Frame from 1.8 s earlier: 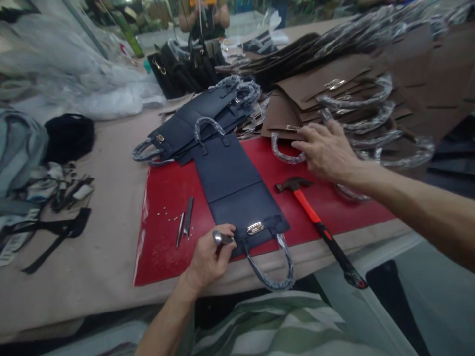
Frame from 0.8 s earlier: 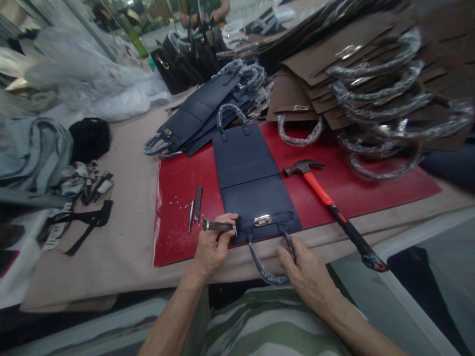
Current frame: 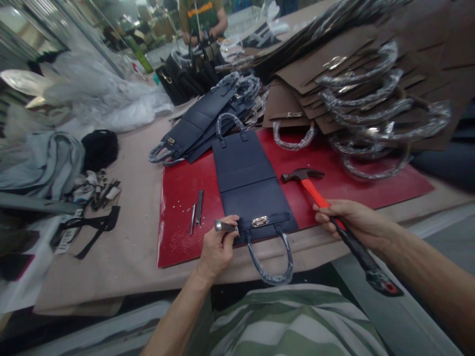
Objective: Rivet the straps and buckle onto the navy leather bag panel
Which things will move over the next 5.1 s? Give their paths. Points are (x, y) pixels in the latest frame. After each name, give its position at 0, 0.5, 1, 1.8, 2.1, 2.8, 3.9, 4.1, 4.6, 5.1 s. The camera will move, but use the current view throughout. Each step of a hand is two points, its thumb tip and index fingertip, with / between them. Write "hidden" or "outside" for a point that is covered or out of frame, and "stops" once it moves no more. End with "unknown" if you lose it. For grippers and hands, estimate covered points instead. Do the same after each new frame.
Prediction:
red and black claw hammer: (330, 214) (320, 211) (325, 200) (329, 191) (332, 197) stops
two-pronged steel punch: (226, 227) (233, 222) (236, 223) (232, 222) (232, 227) (225, 218) (241, 207) (243, 204) (256, 196) (247, 201)
left hand: (233, 230)/(238, 225) (235, 230)/(240, 223) (236, 229)/(242, 221) (235, 230)/(240, 222) (236, 232)/(240, 227) (237, 222)/(240, 219) (255, 213)/(257, 212) (258, 210)/(261, 207) (269, 203)/(271, 201) (264, 209)/(265, 204)
right hand: (317, 212)/(316, 211) (309, 222)/(324, 239) unknown

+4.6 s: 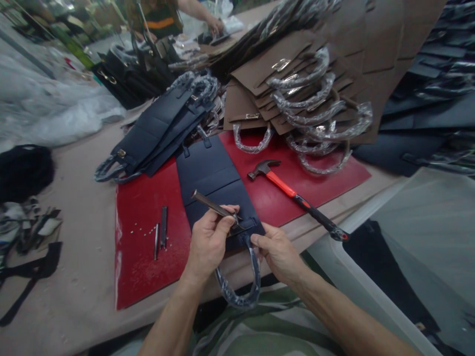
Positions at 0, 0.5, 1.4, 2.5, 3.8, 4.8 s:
two-pronged steel punch: (217, 208) (208, 215) (217, 231) (219, 243) (215, 266) (214, 268)
left hand: (232, 214)/(234, 210) (226, 221)/(228, 215) (234, 230)/(236, 220) (235, 235)/(238, 228) (232, 248)/(234, 241) (231, 251)/(234, 243)
right hand: (250, 236)/(251, 238) (247, 236)/(249, 242) (246, 236)/(248, 241) (247, 233)/(246, 232) (237, 218)/(238, 229) (236, 219)/(238, 239)

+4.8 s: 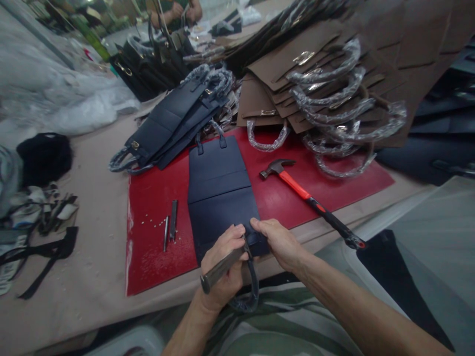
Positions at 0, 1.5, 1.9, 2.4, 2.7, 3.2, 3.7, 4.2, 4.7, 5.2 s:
red and black claw hammer: (307, 197) (311, 201) (308, 205) (426, 249) outside (356, 267) (306, 196) stops
two-pronged steel punch: (224, 267) (247, 225) (249, 223) (252, 219) (251, 220) (250, 225) (249, 224) (241, 223) (167, 222) (158, 234)
left hand: (241, 251)/(246, 244) (250, 233)/(254, 228) (250, 232)/(255, 230) (250, 232)/(256, 231) (250, 232)/(256, 231) (250, 232)/(256, 231) (250, 232)/(255, 230) (246, 229)/(251, 223) (187, 225)/(188, 218) (166, 243)/(163, 252)
right hand: (247, 219)/(248, 238) (306, 215)/(306, 208) (302, 212)/(302, 209) (390, 246)/(387, 260) (436, 275)/(427, 286) (376, 270)/(388, 274) (300, 199)/(299, 199) (251, 259)/(252, 258) (253, 260)/(262, 267) (258, 255)/(257, 247)

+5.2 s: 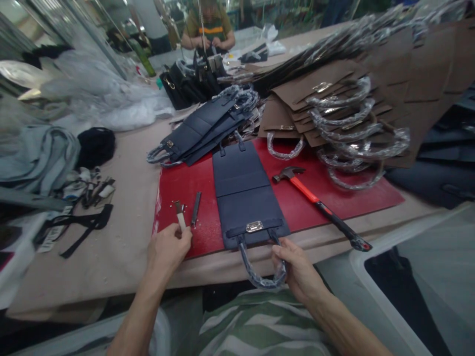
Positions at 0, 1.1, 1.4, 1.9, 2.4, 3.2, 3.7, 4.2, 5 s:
navy leather bag panel with handles: (245, 192) (211, 170) (214, 169) (218, 169) (218, 170) (255, 193) (253, 193) stops
left hand: (188, 227)/(184, 236) (195, 206)/(193, 197) (199, 203)/(199, 194) (205, 201)/(206, 194) (206, 204)/(208, 195) (228, 254)/(243, 230) (238, 230)/(240, 227) (233, 231)/(238, 226) (238, 242)/(232, 221)
right hand: (270, 245)/(269, 242) (261, 218)/(255, 215) (258, 213)/(253, 212) (257, 209)/(252, 210) (260, 210)/(254, 212) (281, 238)/(275, 231) (284, 240)/(276, 227) (285, 239)/(277, 233) (279, 240)/(270, 227)

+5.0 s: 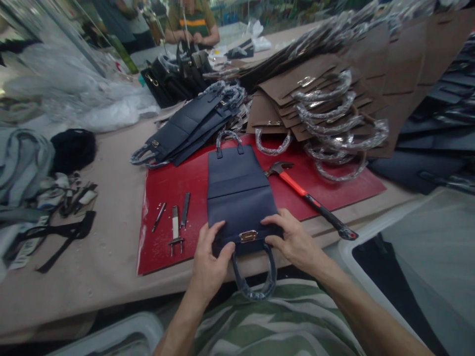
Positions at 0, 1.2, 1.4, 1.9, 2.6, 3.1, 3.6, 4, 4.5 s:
navy leather bag panel with handles: (240, 191) (241, 197) (241, 197) (244, 197) (223, 189) (223, 184) stops
thin round steel punch: (159, 216) (159, 216) (159, 216) (159, 216) (159, 216) (159, 216) (159, 216) (159, 216) (161, 205)
left hand: (229, 240)/(222, 220) (221, 259)/(236, 253) (219, 265)/(238, 254) (215, 193)/(211, 194) (193, 165)/(180, 156) (207, 199)/(208, 189) (198, 198)/(200, 189) (135, 222)/(139, 221) (163, 210)/(163, 214)
right hand: (270, 235)/(261, 223) (277, 252)/(276, 255) (282, 240)/(267, 236) (258, 187)/(254, 178) (241, 183)/(241, 167) (247, 195)/(240, 185) (241, 222)/(241, 202) (240, 218)/(240, 199) (241, 218)/(240, 200)

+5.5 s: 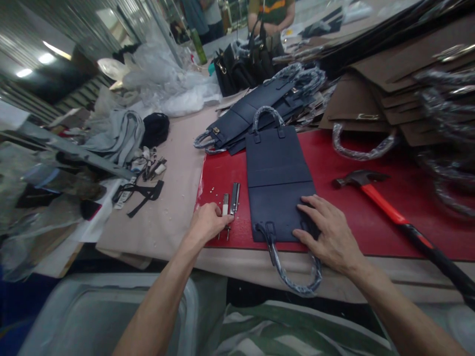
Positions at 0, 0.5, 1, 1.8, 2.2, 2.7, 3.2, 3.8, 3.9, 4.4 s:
two-pronged steel punch: (225, 211) (228, 206) (251, 215) (222, 186) (233, 187) stops
flat dark steel punch: (235, 197) (235, 197) (235, 197) (235, 197) (235, 197) (237, 196) (247, 209) (245, 214) (242, 212) (264, 223)
left hand: (230, 216)/(221, 219) (229, 211)/(225, 210) (255, 223)/(253, 217) (221, 197)/(220, 200) (234, 199)/(230, 203) (238, 200)/(234, 201) (256, 209)/(246, 205) (252, 217)/(243, 206) (250, 215)/(241, 205) (271, 225)/(273, 221)

